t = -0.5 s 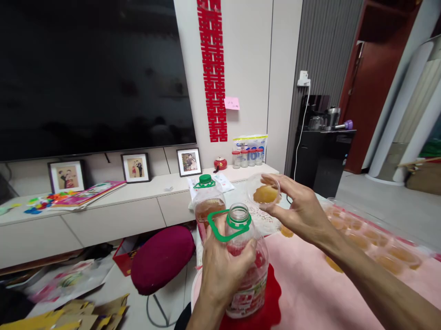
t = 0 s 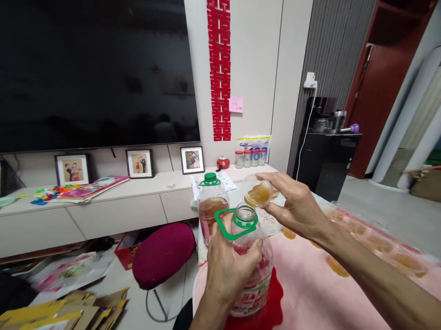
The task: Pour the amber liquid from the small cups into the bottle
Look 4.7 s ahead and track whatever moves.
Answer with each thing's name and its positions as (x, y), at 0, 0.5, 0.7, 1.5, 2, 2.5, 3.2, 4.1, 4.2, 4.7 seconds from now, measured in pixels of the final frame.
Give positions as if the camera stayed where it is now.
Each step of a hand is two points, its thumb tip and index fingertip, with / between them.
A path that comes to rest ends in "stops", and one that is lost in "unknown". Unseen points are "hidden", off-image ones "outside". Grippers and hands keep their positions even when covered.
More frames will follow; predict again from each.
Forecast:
small clear plastic cup: (258, 192) (254, 192) (254, 192) (251, 193) (248, 194) (247, 194) (274, 212) (262, 225) (262, 225) (266, 227)
left hand: (254, 238)/(248, 214) (254, 238)/(249, 214) (254, 239)/(249, 214) (253, 238)/(249, 213) (251, 237)/(246, 212) (253, 238)/(246, 214) (253, 236)/(233, 221) (246, 237)/(223, 216) (246, 237)/(224, 217) (249, 236)/(227, 218)
right hand: (264, 198)/(254, 180) (266, 194)/(253, 180) (265, 193)/(251, 182) (269, 189)/(247, 179) (259, 186)/(241, 181) (259, 187)/(240, 184) (258, 219)/(263, 213) (249, 229)/(253, 223) (252, 231)/(255, 222) (282, 240)/(289, 242)

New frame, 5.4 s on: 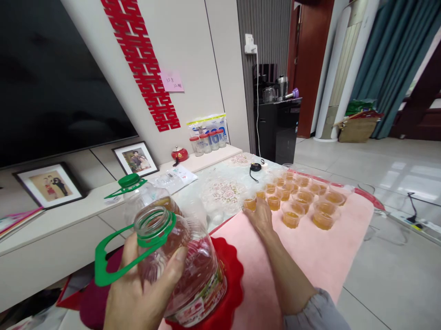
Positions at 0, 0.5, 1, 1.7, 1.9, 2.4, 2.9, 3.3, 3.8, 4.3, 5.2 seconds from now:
small clear plastic cup: (250, 204) (248, 203) (225, 193) (163, 187) (158, 189) (149, 195) (148, 196) (135, 200) (116, 209) (87, 220) (204, 182)
left hand: (179, 244)/(160, 225) (181, 242)/(161, 224) (180, 244)/(169, 224) (179, 248)/(175, 225) (180, 249)/(174, 225) (178, 250)/(176, 222) (179, 251)/(175, 220) (180, 250)/(176, 217) (182, 250)/(175, 219) (180, 249)/(174, 220) (179, 243)/(159, 222)
right hand: (246, 207)/(252, 202) (245, 206)/(249, 197) (223, 199)/(227, 179) (181, 191)/(168, 171) (181, 191)/(159, 173) (182, 187)/(154, 174) (181, 184)/(152, 173) (178, 178)/(142, 171) (155, 179)/(129, 174) (133, 190)/(111, 184) (201, 190)/(206, 164)

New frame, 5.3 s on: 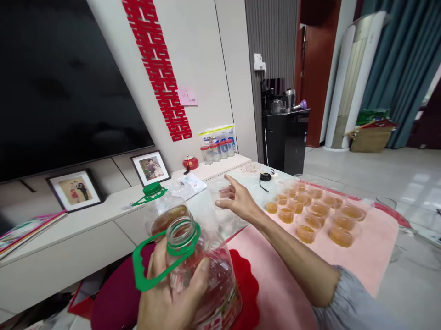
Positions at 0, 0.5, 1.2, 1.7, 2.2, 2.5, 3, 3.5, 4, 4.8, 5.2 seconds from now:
small clear plastic cup: (220, 194) (206, 209) (203, 214) hidden hidden hidden hidden hidden hidden hidden hidden
small clear plastic cup: (306, 231) (306, 231) (306, 231) (306, 231) (306, 231) (304, 229) (305, 231) (270, 223) (223, 193) (200, 199) (196, 200)
right hand: (215, 203)/(223, 175) (202, 217)/(205, 185) (200, 224)/(204, 193) (263, 243)/(260, 224) (312, 243)/(317, 230) (301, 233)/(306, 223) (298, 233)/(304, 219) (264, 234)/(266, 209) (210, 209)/(203, 184) (203, 205)/(177, 188) (201, 204)/(172, 190)

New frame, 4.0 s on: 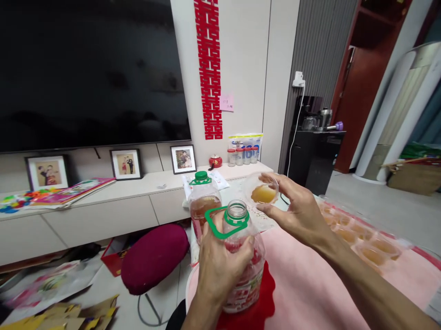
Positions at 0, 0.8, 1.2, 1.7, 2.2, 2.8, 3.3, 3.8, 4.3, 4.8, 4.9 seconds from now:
small clear plastic cup: (263, 191) (244, 191) (242, 191) (238, 192) (233, 193) (257, 180) (254, 202) (246, 214) stops
left hand: (244, 234)/(237, 212) (246, 235)/(240, 212) (245, 236)/(240, 212) (246, 236)/(240, 213) (245, 236)/(238, 213) (244, 233)/(232, 211) (243, 231)/(227, 220) (243, 232)/(225, 220) stops
right hand: (262, 198)/(260, 178) (258, 193)/(245, 176) (257, 192)/(241, 177) (258, 187)/(240, 177) (247, 186)/(234, 180) (255, 192)/(255, 172) (250, 212)/(258, 190) (243, 216)/(249, 200) (241, 216)/(245, 203) (242, 217)/(247, 203) (246, 220)/(252, 206)

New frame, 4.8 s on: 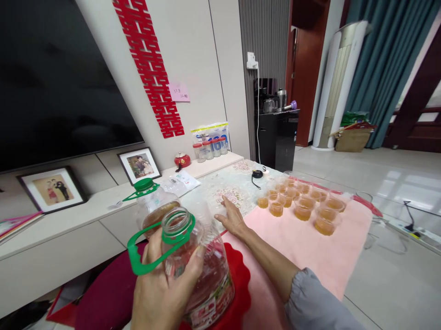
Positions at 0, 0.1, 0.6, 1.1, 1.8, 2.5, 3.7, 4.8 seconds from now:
small clear plastic cup: (276, 207) (276, 207) (276, 207) (275, 206) (235, 210) (111, 213) (117, 213) (140, 209)
left hand: (194, 245)/(177, 232) (194, 245)/(178, 231) (196, 244)/(180, 226) (195, 244)/(177, 227) (196, 245)/(188, 227) (196, 247)/(189, 222) (198, 248)/(193, 221) (195, 244)/(186, 220)
right hand: (213, 214)/(217, 199) (218, 216)/(222, 200) (277, 217)/(282, 215) (270, 205)/(275, 204) (251, 206)/(255, 191) (200, 196)/(179, 177) (191, 189)/(167, 178) (173, 187)/(152, 182)

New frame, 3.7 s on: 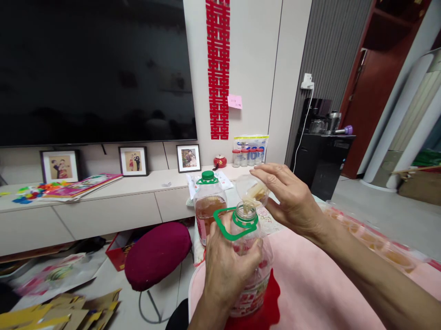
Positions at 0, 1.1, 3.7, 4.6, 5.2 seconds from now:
small clear plastic cup: (253, 190) (251, 191) (259, 215) (259, 218) (262, 221)
left hand: (252, 239)/(248, 216) (252, 235)/(242, 213) (245, 237)/(222, 214) (246, 240)/(222, 216) (248, 234)/(226, 217)
right hand: (264, 189)/(251, 175) (258, 183)/(243, 176) (246, 222)/(251, 208) (249, 230)/(255, 210) (273, 225)/(276, 225)

